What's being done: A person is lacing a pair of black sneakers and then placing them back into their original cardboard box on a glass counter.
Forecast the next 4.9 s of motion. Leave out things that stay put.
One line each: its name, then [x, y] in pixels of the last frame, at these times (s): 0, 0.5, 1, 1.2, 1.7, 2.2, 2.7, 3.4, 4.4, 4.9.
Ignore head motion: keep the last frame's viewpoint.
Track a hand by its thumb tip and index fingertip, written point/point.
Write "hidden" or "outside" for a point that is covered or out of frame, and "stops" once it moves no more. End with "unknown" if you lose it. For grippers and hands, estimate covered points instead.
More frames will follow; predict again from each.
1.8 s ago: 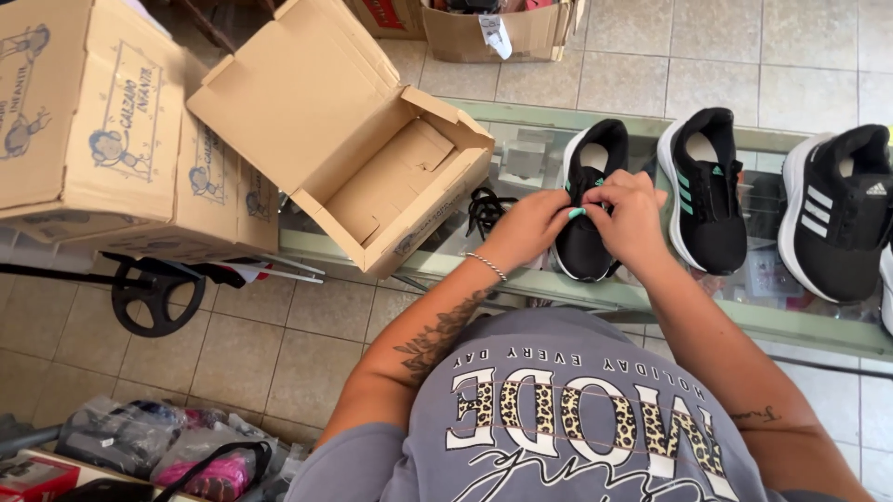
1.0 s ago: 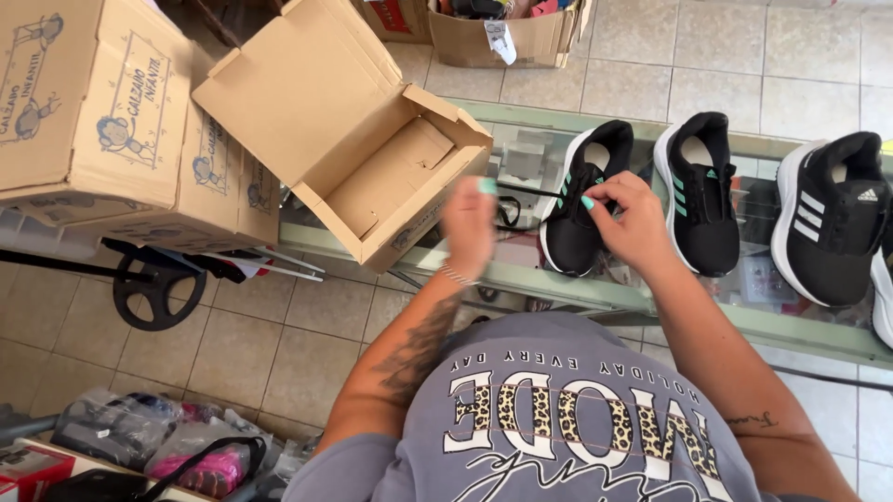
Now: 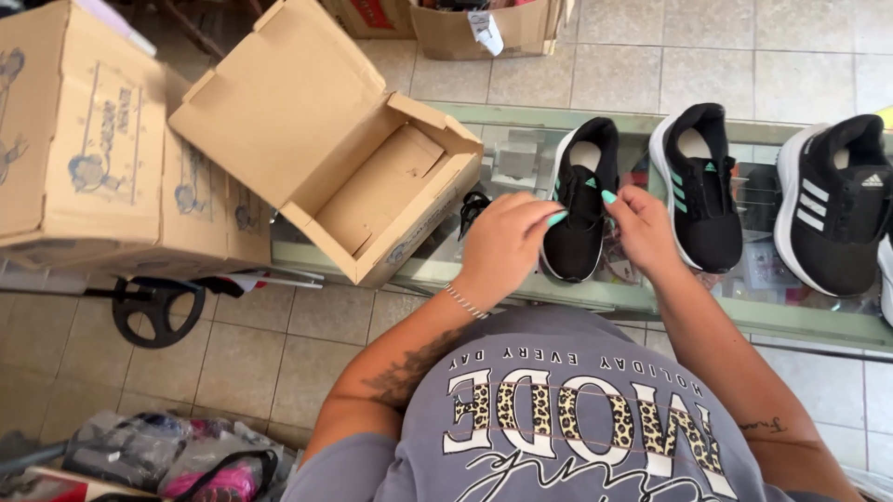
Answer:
black shoelace: [572, 220] [524, 177] [521, 175] [601, 210] [634, 209] [683, 220] [577, 204] [570, 209] [522, 222] [592, 216]
left hand: [548, 215]/[559, 208] [594, 193]/[589, 208] [594, 196]/[587, 211] [602, 200]/[588, 212] [591, 206]/[586, 204] [551, 184]/[571, 166] [564, 200]/[553, 195] [554, 198]/[555, 201] [448, 239]/[456, 227] [594, 192]/[596, 201]
right hand: [608, 195]/[612, 216] [616, 201]/[612, 210] [616, 202]/[610, 218] [611, 205]/[610, 216] [697, 193]/[667, 198] [867, 203]/[890, 190] [590, 196]/[583, 200] [582, 207]/[599, 162] [608, 192]/[611, 209] [620, 195]/[613, 206]

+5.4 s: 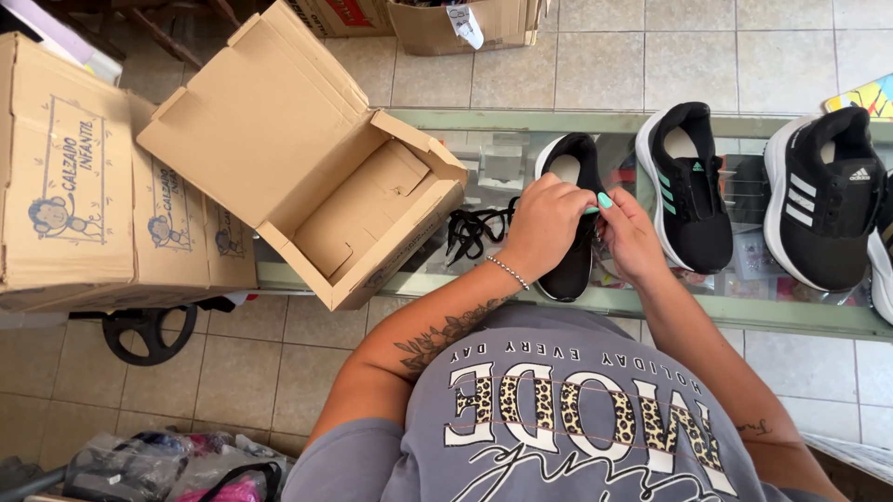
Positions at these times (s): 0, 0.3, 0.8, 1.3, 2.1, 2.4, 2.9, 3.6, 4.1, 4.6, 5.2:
black shoelace: [586, 220] [588, 221] [630, 207] [574, 221] [542, 220] [540, 223] [543, 229] [540, 230] [575, 243] [570, 240] [526, 234]
left hand: [591, 203]/[591, 207] [592, 205]/[587, 211] [554, 190]/[557, 191] [559, 212]/[540, 191] [532, 206]/[539, 208] [534, 207]/[539, 205] [537, 213]/[539, 195] [542, 201]/[540, 199] [532, 206]/[531, 223] [553, 215]/[537, 217] [477, 233]/[453, 259]
right hand: [604, 199]/[597, 209] [610, 208]/[601, 214] [744, 199]/[716, 200] [599, 210]/[601, 194] [562, 207]/[553, 205] [564, 204]/[553, 210] [557, 203]/[552, 204] [559, 218]/[581, 172] [591, 202]/[587, 169] [589, 208]/[587, 188] [593, 204]/[613, 217]

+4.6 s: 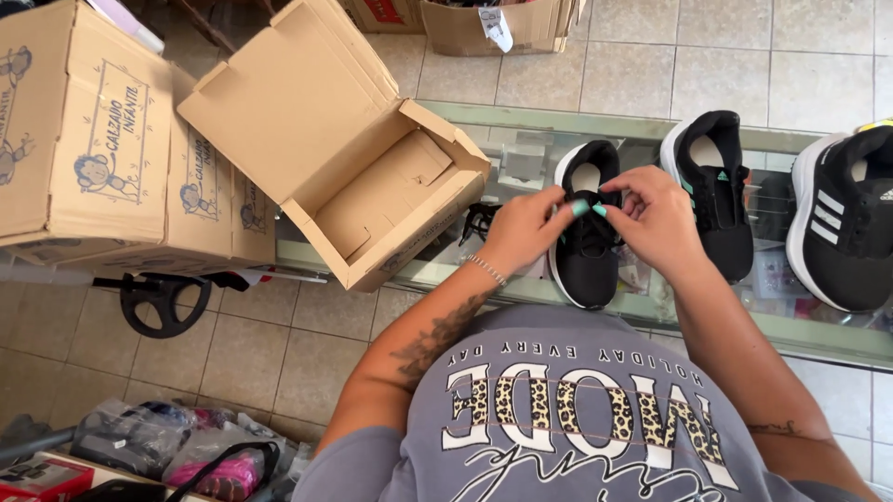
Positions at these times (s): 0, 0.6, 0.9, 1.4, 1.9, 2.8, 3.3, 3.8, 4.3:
black shoelace: [589, 230] [547, 216] [560, 212] [619, 204] [613, 215] [604, 217] [635, 196] [595, 228] [595, 228]
left hand: [573, 208]/[556, 210] [496, 219]/[469, 244] [497, 181]/[489, 217] [611, 196]/[622, 189] [612, 196]/[611, 203] [613, 197]/[610, 201] [577, 173]/[588, 177] [601, 193]/[603, 188] [574, 230]/[604, 193]
right hand: [609, 206]/[608, 185] [613, 204]/[632, 218] [627, 201]/[626, 222] [630, 198]/[623, 207] [631, 201]/[624, 208] [632, 197]/[621, 215] [752, 207]/[738, 211] [570, 258]/[650, 195] [623, 221]/[621, 174]

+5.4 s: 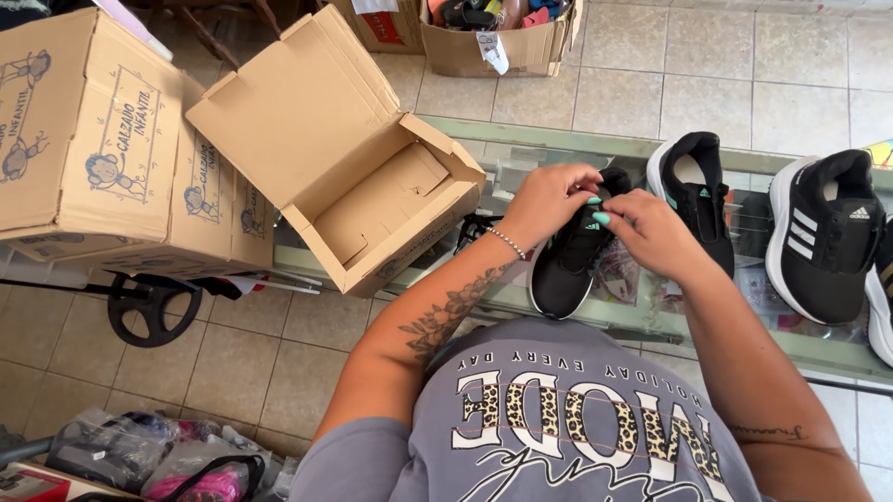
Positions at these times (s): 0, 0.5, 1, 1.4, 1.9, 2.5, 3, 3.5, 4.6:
black sneaker with mint stripes: [575, 245] [576, 246] [565, 185] [373, 163] [375, 183] [363, 187] [372, 185] stops
black shoelace: [582, 240] [583, 243] [547, 203] [356, 192] [364, 209] [356, 210] [369, 205] [377, 209] [377, 209]
black shoelace: [476, 231] [476, 231] [476, 231] [476, 231] [476, 231] [476, 231] [476, 231] [476, 231] [494, 238]
left hand: [591, 196]/[599, 184] [586, 192]/[598, 170] [509, 257]/[483, 195] [335, 222]/[301, 169] [322, 227]/[262, 178] [314, 238]/[299, 195] [332, 232]/[307, 197] [333, 231]/[297, 202] [453, 257]/[473, 226]
right hand: [601, 217]/[602, 210] [589, 227]/[604, 194] [560, 200]/[593, 202] [386, 195]/[397, 186] [399, 213]/[410, 211] [393, 201]/[410, 194] [410, 188]/[412, 169] [448, 179]/[455, 164] [655, 250]/[724, 221]

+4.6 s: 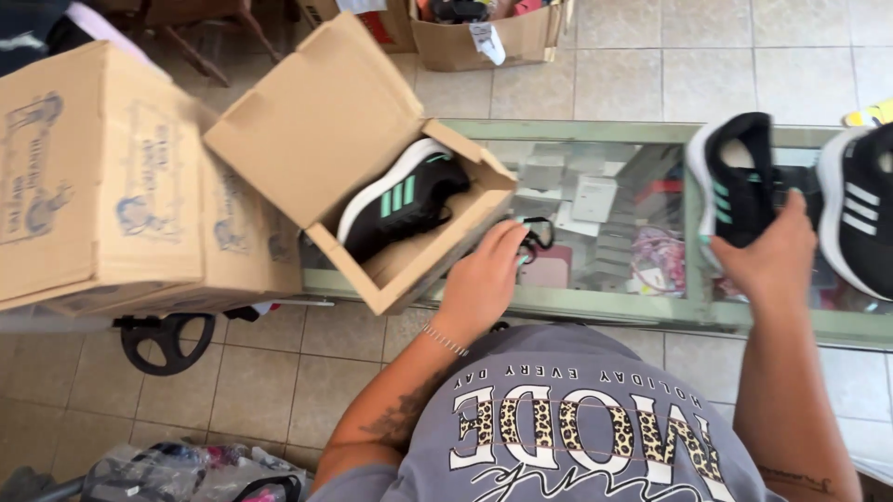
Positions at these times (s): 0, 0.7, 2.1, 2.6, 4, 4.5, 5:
black sneaker with mint stripes: [735, 188] [637, 203] [637, 203] [627, 206] [635, 206] [648, 213] [647, 214]
black shoelace: [533, 238] [636, 280] hidden [686, 289] [738, 263] [664, 289] [665, 294]
left hand: [501, 264]/[520, 231] [622, 278]/[621, 274] [585, 283]/[585, 272] [624, 212]/[628, 204] [643, 217]/[633, 214] [640, 252]/[642, 212] [646, 253]/[633, 228]
right hand: [709, 238]/[782, 201] [667, 280]/[659, 264] unknown

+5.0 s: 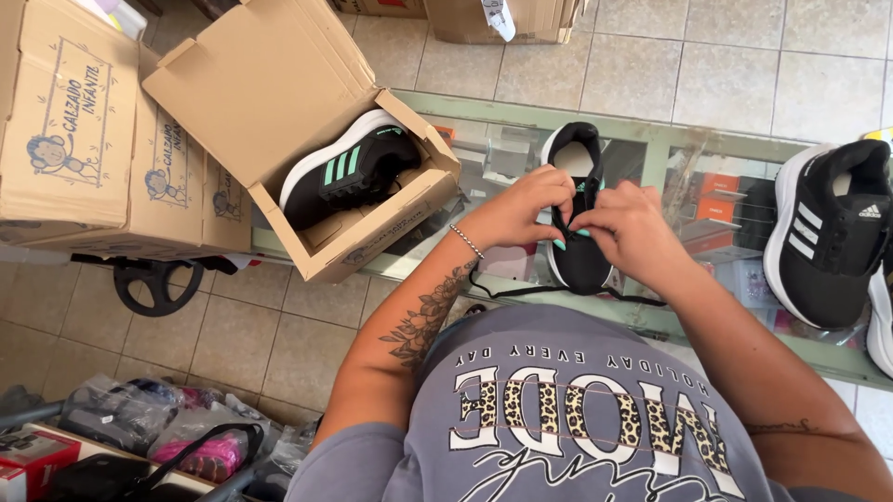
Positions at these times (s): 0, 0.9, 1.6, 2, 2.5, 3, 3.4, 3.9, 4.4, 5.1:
black shoelace: [593, 291] [589, 292] [599, 293] [567, 287] [500, 219] [490, 263] [641, 270] [629, 265] [633, 264] [629, 257]
left hand: [571, 247]/[563, 221] [568, 248]/[560, 219] [572, 251]/[573, 199] [566, 248]/[550, 249] [431, 184]/[423, 181] [416, 234]/[415, 215] [548, 245]/[554, 244] [567, 250]/[583, 260] [564, 237]/[582, 244] [579, 227]/[582, 219]
right hand: [588, 224]/[583, 229] [583, 231]/[585, 244] [574, 232]/[575, 233] [576, 240]/[580, 235] [561, 265]/[586, 220] [587, 261]/[630, 230] [699, 336]/[711, 298] [676, 275]/[684, 264] [666, 229]/[669, 194] [657, 286]/[671, 268]

